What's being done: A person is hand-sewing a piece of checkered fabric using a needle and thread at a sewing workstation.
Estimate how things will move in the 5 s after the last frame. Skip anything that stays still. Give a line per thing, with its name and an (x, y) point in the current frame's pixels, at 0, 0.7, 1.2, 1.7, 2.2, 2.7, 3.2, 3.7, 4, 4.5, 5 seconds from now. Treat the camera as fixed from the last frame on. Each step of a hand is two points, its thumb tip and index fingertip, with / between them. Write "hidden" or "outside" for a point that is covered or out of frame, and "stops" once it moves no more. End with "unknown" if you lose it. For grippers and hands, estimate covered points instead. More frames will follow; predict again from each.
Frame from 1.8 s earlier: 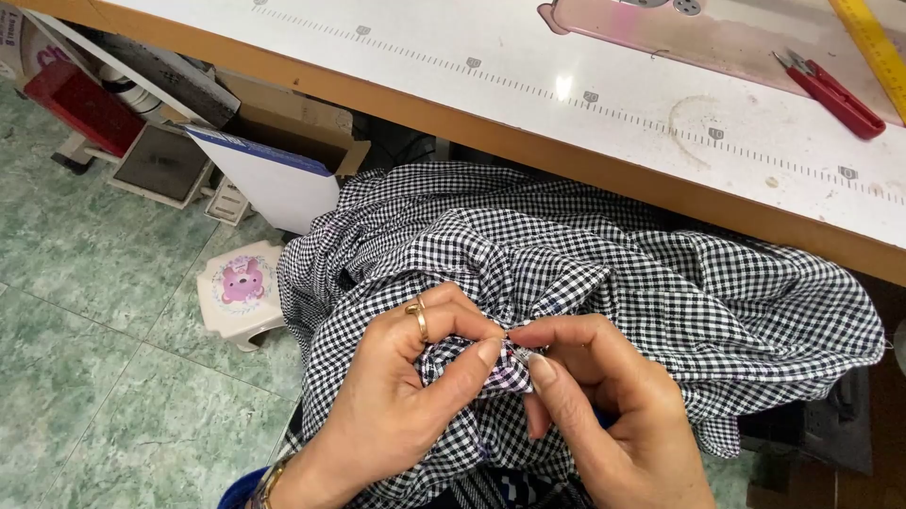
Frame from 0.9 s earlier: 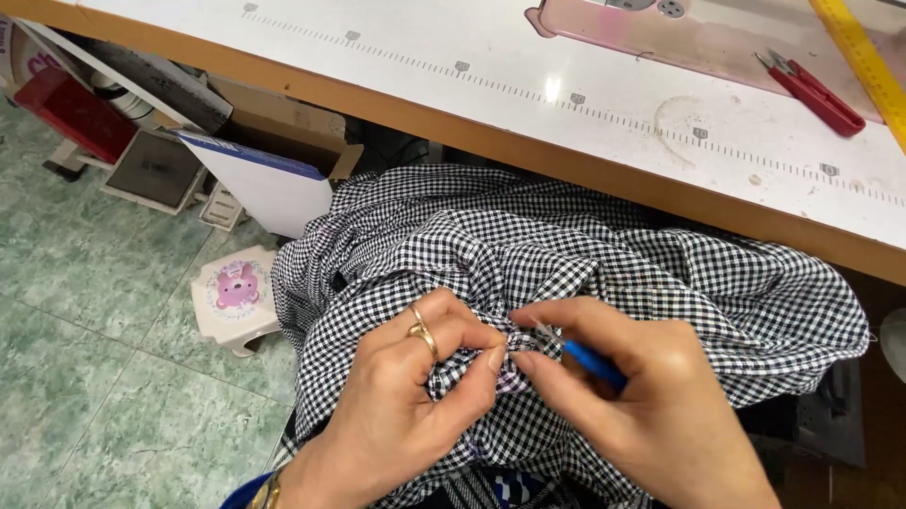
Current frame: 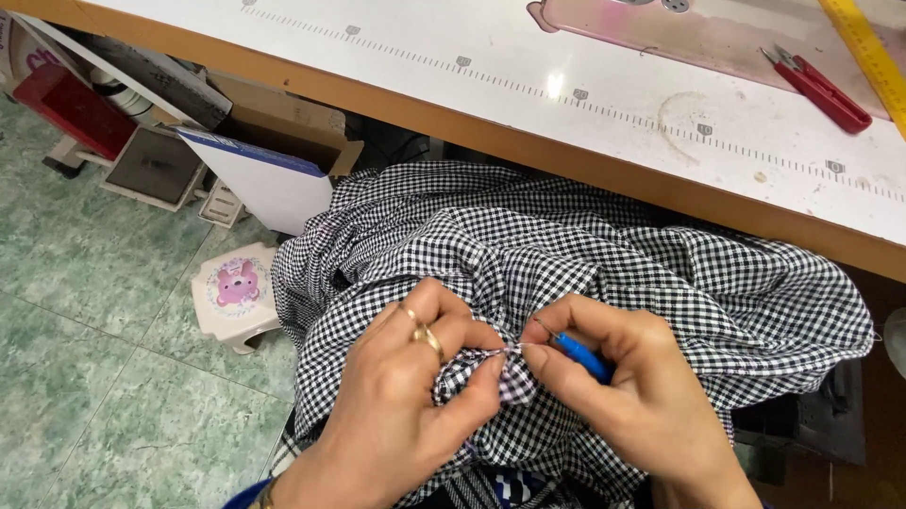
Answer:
blue-handled seam ripper: (578, 355) (566, 346) (571, 346) (601, 421) (599, 418) (598, 417) (597, 417) (586, 412) (587, 409) (588, 403) (587, 398)
left hand: (500, 360)/(495, 343) (497, 364)/(493, 358) (505, 357)/(499, 356) (498, 352)/(495, 350) (498, 347)/(498, 352) (498, 351)/(498, 348) (497, 354)/(495, 351) (494, 349)/(497, 340) (493, 346)/(496, 338) (491, 337)/(493, 338) (498, 330)/(495, 336)
right hand: (524, 353)/(527, 369) (514, 336)/(517, 361) (518, 341)/(524, 356) (534, 382)/(506, 342) (533, 376)/(510, 338) (534, 376)/(511, 342) (530, 377)/(509, 346) (526, 365)/(509, 345) (527, 359)/(509, 347) (528, 358)/(499, 325) (533, 349)/(502, 333)

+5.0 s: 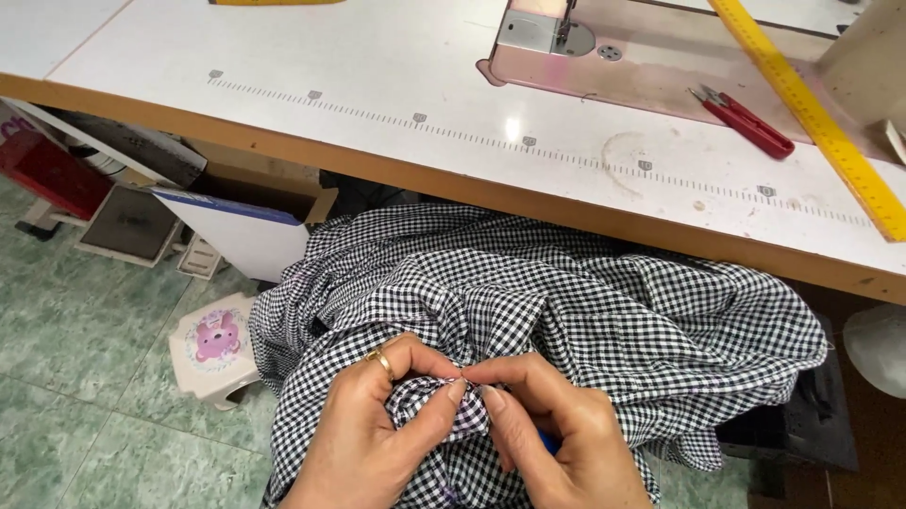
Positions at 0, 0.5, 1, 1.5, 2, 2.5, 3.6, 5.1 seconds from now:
blue-handled seam ripper: (545, 441) (548, 434) (552, 433) (545, 436) (543, 430) (550, 431) hidden (533, 379)
right hand: (491, 397)/(462, 382) (490, 390)/(471, 390) (492, 391)/(467, 372) (487, 403)/(463, 374) (483, 397)/(460, 372) (488, 396)/(457, 371) (489, 386)/(451, 368) (477, 378)/(478, 382)

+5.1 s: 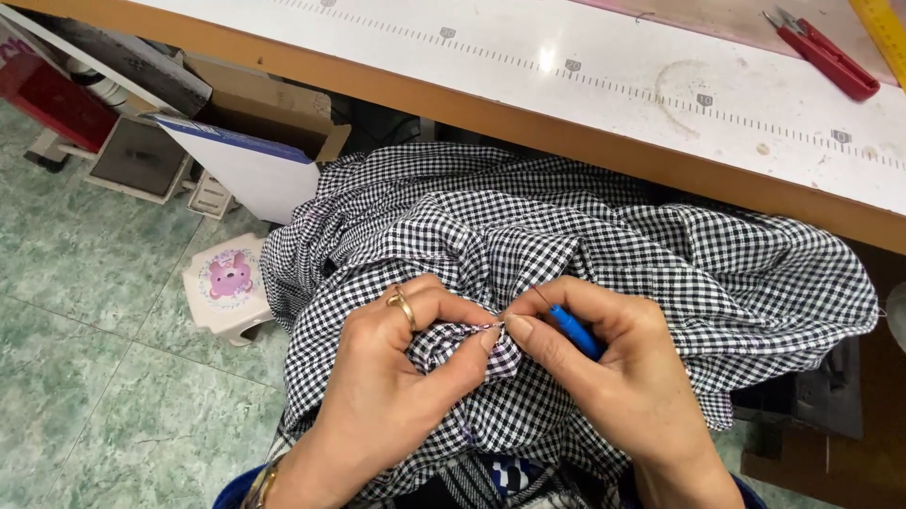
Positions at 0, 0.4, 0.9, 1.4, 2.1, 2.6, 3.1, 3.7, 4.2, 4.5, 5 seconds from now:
blue-handled seam ripper: (571, 328) (571, 329) (567, 328) (576, 352) (591, 388) (591, 388) (584, 368) (576, 343) (580, 353) (579, 351) (585, 407)
right hand: (509, 323)/(508, 328) (513, 323)/(508, 326) (510, 321)/(508, 323) (550, 318)/(507, 292) (530, 352)/(496, 311) (531, 353)/(497, 312) (532, 334)/(494, 328) (519, 339)/(512, 334) (516, 349)/(519, 356) (520, 348)/(521, 347) (532, 366)/(504, 321)

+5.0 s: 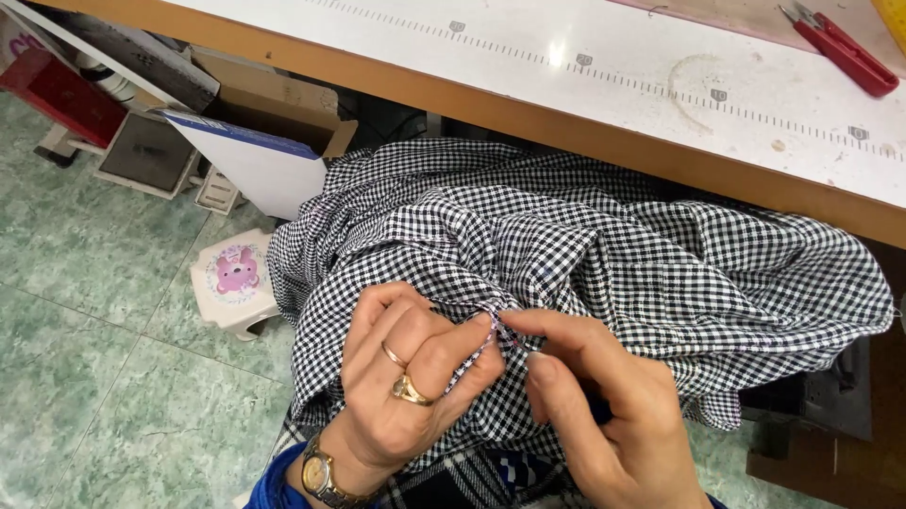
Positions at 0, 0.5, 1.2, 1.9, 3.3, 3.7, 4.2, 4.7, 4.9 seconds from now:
blue-handled seam ripper: (595, 403) (583, 395) (583, 384) (576, 382) stops
left hand: (500, 329)/(487, 325) (500, 329)/(486, 322) (497, 327)/(475, 351) (496, 330)/(471, 355) (493, 330)/(469, 351) stops
right hand: (541, 362)/(513, 316) (532, 354)/(507, 306) (526, 348)/(509, 307) (521, 350)/(500, 309) stops

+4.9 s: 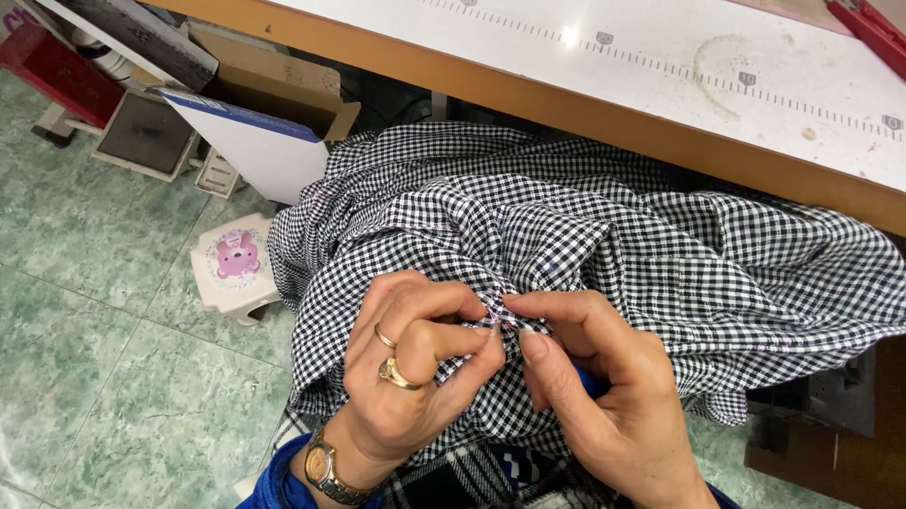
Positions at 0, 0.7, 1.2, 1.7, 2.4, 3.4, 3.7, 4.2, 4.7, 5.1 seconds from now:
blue-handled seam ripper: (586, 379) (587, 378) (585, 376) (585, 377) (584, 373) (586, 335) (585, 325) (577, 319) (593, 383) (599, 330)
left hand: (499, 321)/(475, 342) (499, 317)/(472, 338) (502, 319)/(474, 340) (500, 319)/(473, 340) (505, 315)/(486, 309) (509, 312)/(499, 303) (502, 308)/(494, 300) (499, 299)/(496, 298) (491, 296)/(493, 298) (484, 293)/(495, 292)
right hand: (528, 342)/(507, 311) (528, 338)/(508, 310) (525, 337)/(510, 311) (527, 336)/(512, 311) (526, 326)/(506, 301) (526, 319)/(524, 294) (531, 306)/(529, 293) (527, 300)/(519, 292) (532, 339)/(504, 311) (542, 310)/(561, 281)

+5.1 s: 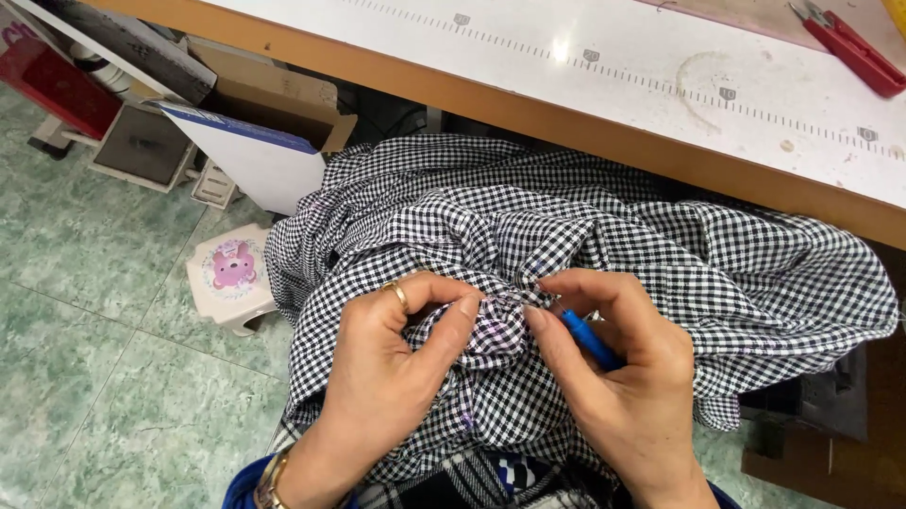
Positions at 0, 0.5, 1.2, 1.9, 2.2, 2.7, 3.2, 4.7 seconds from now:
black-and-white checkered garment: (535, 274) (533, 277) (534, 287) (551, 291) (580, 275) (595, 276) (619, 248) (619, 258)
blue-handled seam ripper: (585, 336) (582, 333) (629, 294) (728, 318) (745, 322) (712, 315) (710, 318) (682, 309)
left hand: (473, 302)/(484, 301) (503, 358)/(502, 330) (406, 316)/(415, 309) (494, 228)/(510, 203) (499, 237)/(511, 216) (489, 264)/(497, 251) (637, 299)/(631, 274) (612, 293)/(603, 281)
right hand: (530, 318)/(548, 289) (534, 321)/(552, 296) (582, 293)/(605, 287) (682, 300)/(670, 281) (673, 301)/(680, 276) (664, 290)/(664, 287) (663, 293)/(656, 284) (639, 289)/(637, 286)

